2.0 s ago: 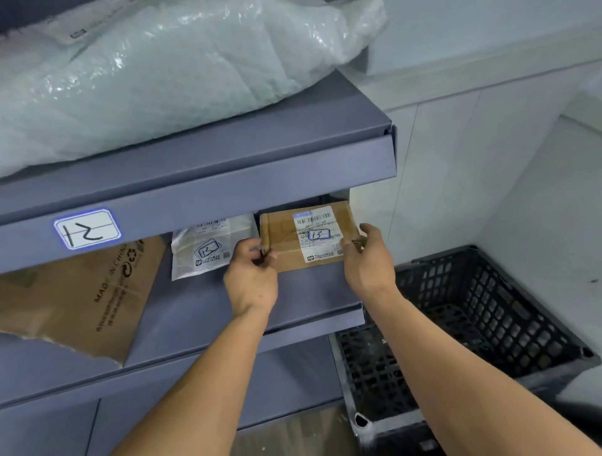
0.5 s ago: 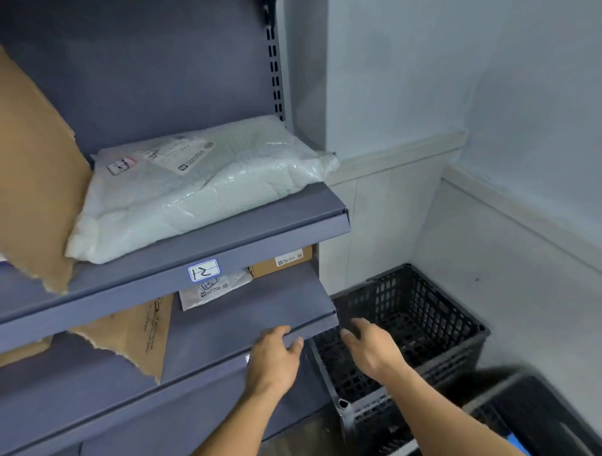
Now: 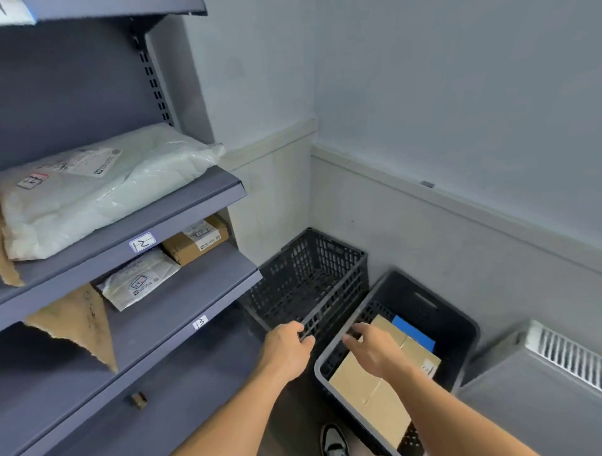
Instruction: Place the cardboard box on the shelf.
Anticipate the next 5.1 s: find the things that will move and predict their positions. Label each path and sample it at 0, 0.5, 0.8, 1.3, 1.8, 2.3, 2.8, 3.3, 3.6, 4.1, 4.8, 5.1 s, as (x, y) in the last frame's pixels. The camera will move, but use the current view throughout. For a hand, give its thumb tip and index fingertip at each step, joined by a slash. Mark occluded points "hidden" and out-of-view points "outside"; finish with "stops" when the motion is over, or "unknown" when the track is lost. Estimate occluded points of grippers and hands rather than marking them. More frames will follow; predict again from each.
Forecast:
large PICO cardboard box: (384, 384) (384, 384) (384, 384) (384, 384) (382, 377) (378, 381) (394, 362) (415, 319) (425, 283) (418, 221) (389, 159) (347, 134)
left hand: (311, 331)/(302, 320) (396, 358)/(384, 344) (407, 366)/(394, 354) (397, 368)/(388, 360) (372, 364)/(360, 345) (367, 366)/(350, 349) (382, 344)/(365, 330) (399, 305)/(379, 290) (405, 274)/(382, 261) (385, 220)/(355, 201) (353, 171)/(308, 152) (311, 156)/(255, 139)
right hand: (345, 332)/(353, 325) (421, 373)/(429, 366) (436, 382)/(444, 379) (421, 387)/(430, 388) (414, 391)/(429, 403) (411, 393)/(416, 399) (433, 374)/(431, 382) (466, 327)/(468, 330) (483, 288)/(481, 289) (488, 230)/(486, 228) (475, 152)/(467, 145) (438, 121)/(426, 113)

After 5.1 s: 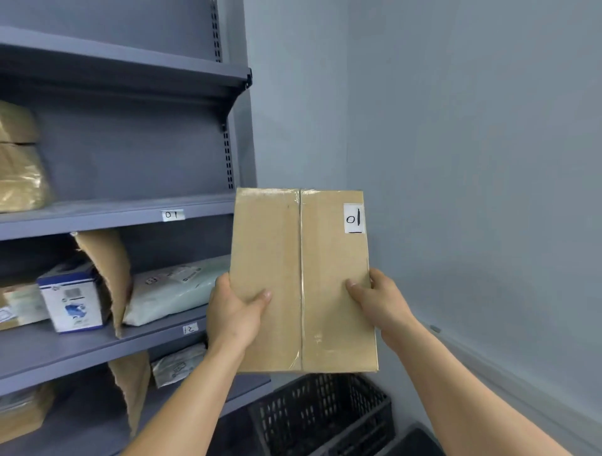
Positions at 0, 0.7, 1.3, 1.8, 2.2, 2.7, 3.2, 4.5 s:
large PICO cardboard box: (302, 279) (185, 206) (155, 183) (152, 188) (144, 183) (152, 172) (174, 172) (172, 171)
left hand: (269, 288)/(244, 277) (137, 213)/(98, 205) (105, 149)/(65, 130) (138, 165)/(144, 133) (130, 133)/(128, 120) (170, 149)/(112, 107) (145, 157)/(117, 121) (105, 181)/(98, 188)
right hand: (349, 279)/(349, 273) (236, 200)/(238, 199) (193, 148)/(198, 155) (192, 138)/(198, 126) (184, 115)/(183, 130) (165, 105)/(173, 129) (199, 147)/(205, 128) (220, 175)/(233, 178)

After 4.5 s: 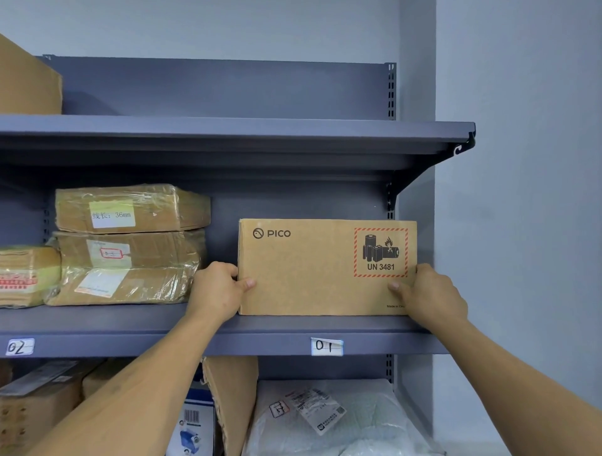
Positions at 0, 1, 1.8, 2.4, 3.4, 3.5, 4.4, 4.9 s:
left hand: (252, 278)/(243, 286) (254, 310)/(253, 303) outside unknown
right hand: (393, 279)/(413, 284) (403, 311)/(407, 321) outside unknown

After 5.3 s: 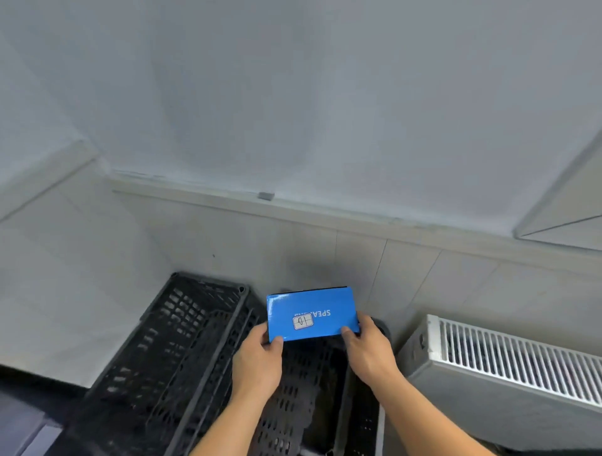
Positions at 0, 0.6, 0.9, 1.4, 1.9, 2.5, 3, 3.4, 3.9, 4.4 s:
blue speaker box: (312, 314) (149, 226) outside hidden hidden hidden hidden hidden hidden hidden
left hand: (277, 336)/(272, 321) (50, 292)/(59, 276) outside unknown
right hand: (346, 325)/(353, 311) (233, 233)/(237, 206) outside/(6, 151) unknown

